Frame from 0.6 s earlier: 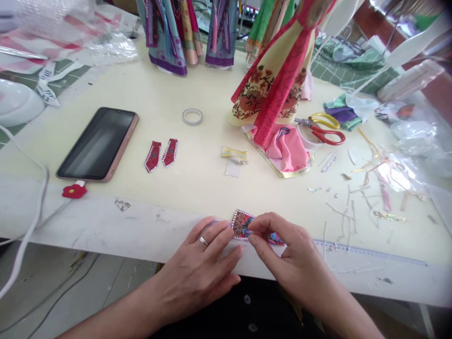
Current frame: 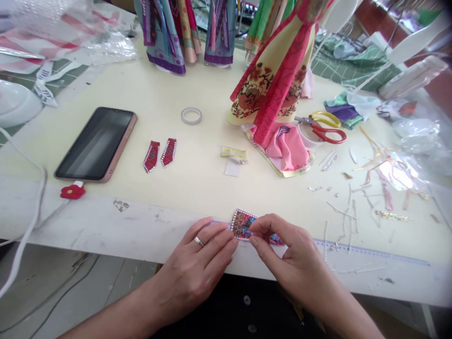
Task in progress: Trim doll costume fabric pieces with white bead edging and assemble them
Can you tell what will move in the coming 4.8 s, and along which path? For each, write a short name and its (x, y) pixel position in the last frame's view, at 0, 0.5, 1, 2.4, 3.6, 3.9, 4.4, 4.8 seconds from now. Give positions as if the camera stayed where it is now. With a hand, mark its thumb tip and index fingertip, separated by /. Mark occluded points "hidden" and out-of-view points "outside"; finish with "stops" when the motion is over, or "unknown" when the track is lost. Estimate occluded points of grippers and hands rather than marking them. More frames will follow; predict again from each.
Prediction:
left hand: (227, 257)/(241, 244) (233, 238)/(245, 234) (231, 239)/(244, 236) (233, 240)/(241, 238) stops
right hand: (255, 237)/(253, 240) (255, 236)/(253, 240) (259, 235)/(257, 239) (263, 238)/(262, 243) stops

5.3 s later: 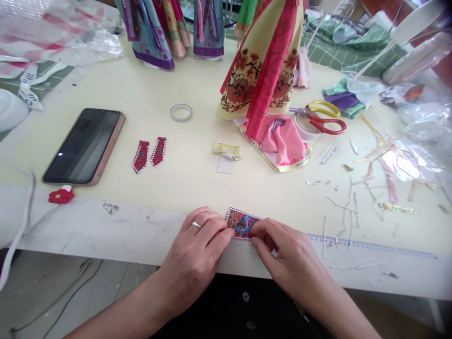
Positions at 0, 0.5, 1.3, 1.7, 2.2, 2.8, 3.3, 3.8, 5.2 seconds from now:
left hand: (225, 236)/(236, 231) (219, 263)/(240, 250) (242, 279)/(255, 252) (240, 274)/(253, 251) stops
right hand: (258, 237)/(257, 244) (258, 237)/(256, 242) (258, 237)/(256, 242) (262, 240)/(259, 243) (264, 240)/(260, 243) (266, 239)/(264, 241) (269, 238)/(265, 240) (269, 239)/(265, 241) (274, 237)/(269, 239)

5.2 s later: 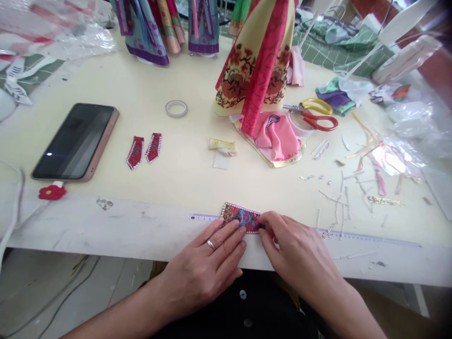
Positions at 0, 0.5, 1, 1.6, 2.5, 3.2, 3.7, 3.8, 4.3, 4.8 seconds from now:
embroidered red and blue fabric panel with bead edging: (245, 218) (248, 220) (251, 221) (260, 226) (262, 224) (267, 220) (266, 220) (265, 221) (248, 219) (253, 222)
left hand: (238, 266)/(248, 245) (238, 266)/(248, 246) (239, 271)/(252, 247) (240, 257)/(255, 237) (250, 248)/(265, 213) (271, 267)/(275, 223) (277, 284)/(278, 223) (267, 281)/(270, 219) (245, 267)/(246, 224) (252, 271)/(260, 231)
right hand: (269, 229)/(265, 232) (274, 246)/(264, 232) (280, 254)/(276, 234) (286, 255)/(281, 240) (313, 280)/(304, 279) (304, 260)/(298, 261) (298, 253)/(289, 250) stops

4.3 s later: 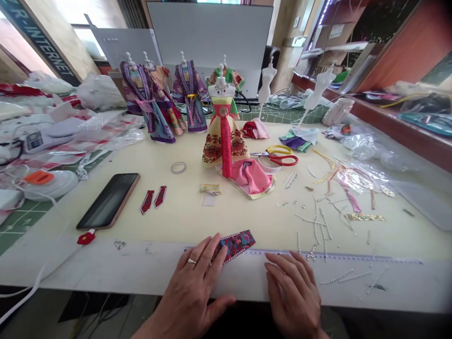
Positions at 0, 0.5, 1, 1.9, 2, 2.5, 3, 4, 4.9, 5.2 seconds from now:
embroidered red and blue fabric panel with bead edging: (232, 247) (234, 248) (244, 254) (242, 251) stops
yellow fabric waistband strip: (210, 188) (210, 188) (210, 188) (210, 188) (210, 188) (212, 189) (220, 196) (229, 184) (222, 192) (219, 191)
left hand: (231, 296)/(227, 250) (236, 297)/(238, 254) (249, 291)/(251, 247) (237, 230)/(244, 223) (224, 208)/(229, 207) (205, 190)/(211, 192) (222, 194)/(221, 198) (210, 180)/(215, 184) (202, 198)/(208, 190) (203, 193)/(206, 180)
right hand: (275, 274)/(265, 269) (276, 274)/(265, 270) (279, 276)/(265, 269) (276, 267)/(267, 266) (274, 267)/(267, 266) (274, 267)/(265, 266) (279, 259)/(269, 249) (255, 180)/(248, 182) (265, 201)/(256, 193) (273, 228)/(262, 220)

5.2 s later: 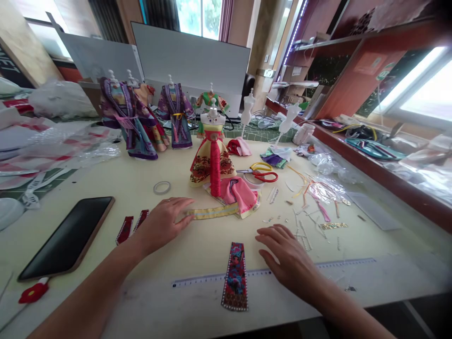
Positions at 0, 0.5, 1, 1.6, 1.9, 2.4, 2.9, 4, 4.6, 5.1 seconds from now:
yellow fabric waistband strip: (210, 213) (225, 217) stops
left hand: (193, 216)/(195, 202) (234, 239)/(239, 236) (233, 228)/(238, 230) (223, 214)/(226, 211) (224, 218)/(223, 212) (221, 218)/(219, 218) (221, 222)/(221, 216) stops
right hand: (264, 248)/(254, 241) (290, 284)/(273, 279) (283, 194)/(277, 190) (274, 170)/(274, 165) (315, 170)/(314, 167) (343, 217)/(341, 217) (336, 220)/(338, 218) (335, 220)/(333, 216) unknown

